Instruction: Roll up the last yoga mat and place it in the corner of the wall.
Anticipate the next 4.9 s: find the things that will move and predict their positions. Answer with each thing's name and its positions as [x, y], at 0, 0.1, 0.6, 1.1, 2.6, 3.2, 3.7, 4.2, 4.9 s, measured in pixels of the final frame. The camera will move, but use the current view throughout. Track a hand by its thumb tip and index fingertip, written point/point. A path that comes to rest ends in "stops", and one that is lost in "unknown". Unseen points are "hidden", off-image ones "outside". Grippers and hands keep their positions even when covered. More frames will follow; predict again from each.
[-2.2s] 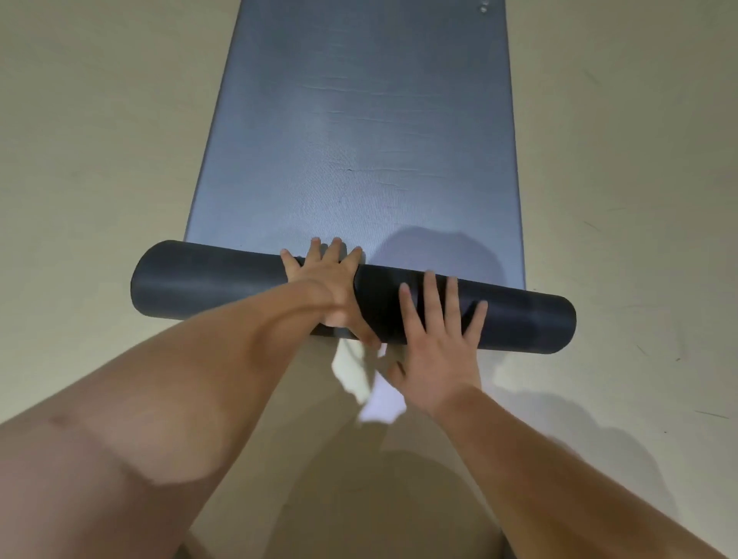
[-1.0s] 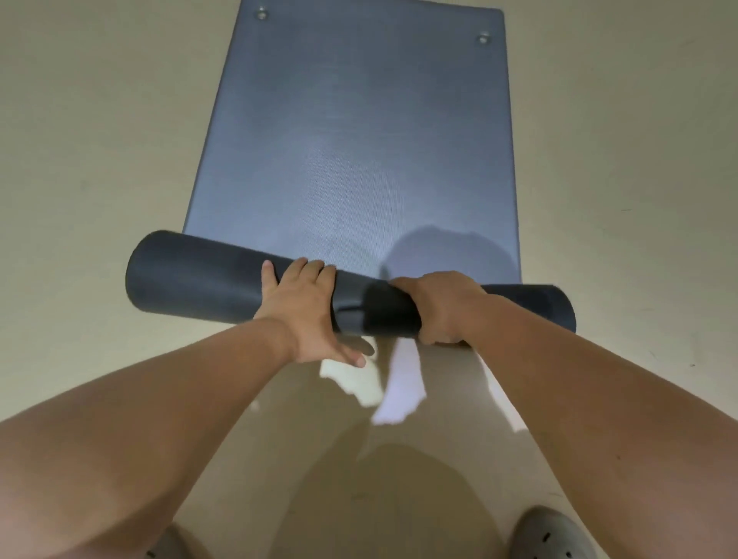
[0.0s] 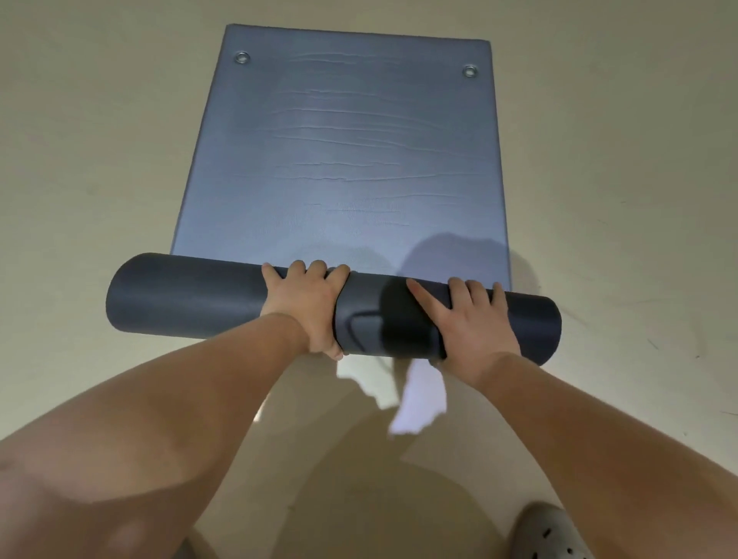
black and grey yoga mat: [344, 242] [339, 244] [312, 271] [285, 257] [310, 247] [323, 182] [336, 159] [314, 265] [285, 298]
left hand: [345, 361]/[343, 280] [344, 362]/[341, 282] [324, 386]/[346, 298] [324, 354]/[339, 277] [332, 334]/[307, 233] [339, 266]/[327, 157] [326, 208]/[348, 141] [314, 318]/[329, 264] [370, 367]/[349, 261]
right hand: [428, 342]/[413, 277] [436, 340]/[408, 269] [423, 372]/[373, 309] [396, 341]/[380, 269] [388, 327]/[388, 228] [364, 258]/[390, 154] [397, 225]/[386, 141] [399, 318]/[375, 241] [421, 281]/[505, 241]

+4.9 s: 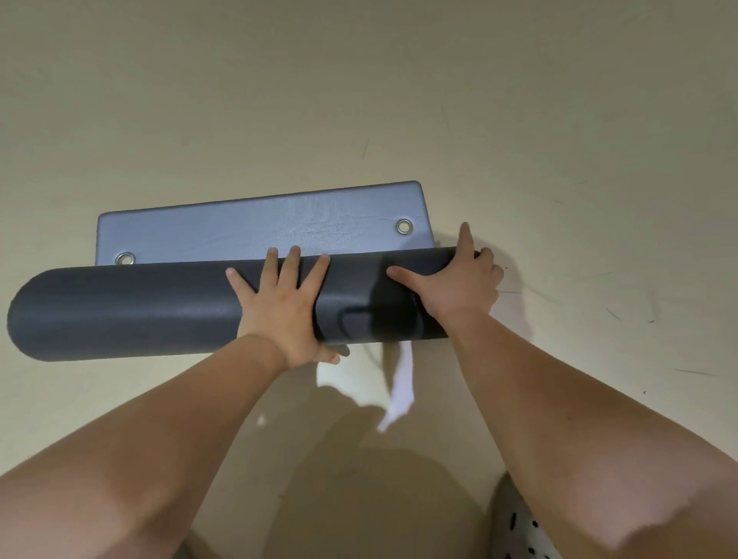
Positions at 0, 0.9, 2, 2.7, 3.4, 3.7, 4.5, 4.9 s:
black and grey yoga mat: [259, 294] [140, 318] [309, 276] [284, 266] [296, 206] [302, 182] [299, 264] [272, 176]
left hand: [348, 353]/[320, 254] [304, 356]/[246, 261] [298, 284]/[231, 232] [295, 305]/[267, 222] [312, 251]/[304, 162] [324, 239]/[314, 138] [296, 262]/[274, 267] [274, 189]/[248, 194]
right hand: [390, 268]/[467, 225] [312, 271]/[359, 253] [456, 263]/[531, 286] [359, 299]/[386, 253] [335, 263]/[351, 173] [358, 230]/[352, 141] [296, 308]/[342, 265] [270, 243]/[319, 176]

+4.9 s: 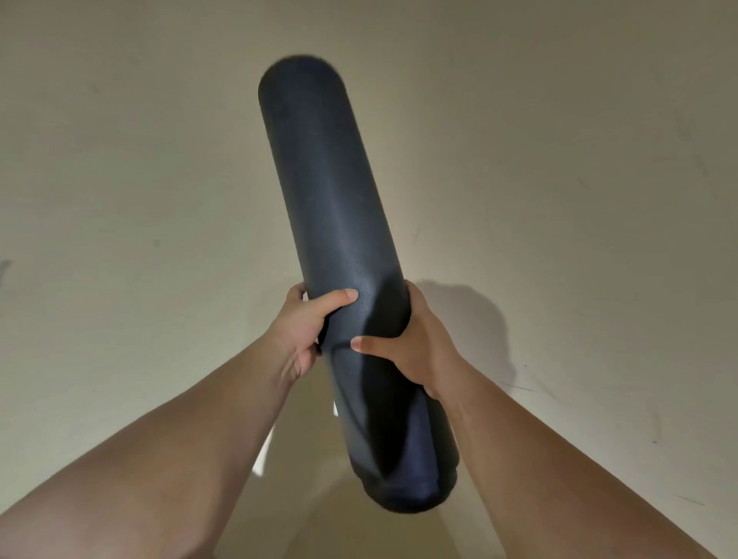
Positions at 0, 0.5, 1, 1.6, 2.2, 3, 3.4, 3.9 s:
black and grey yoga mat: [355, 282] hidden hidden hidden outside outside outside outside

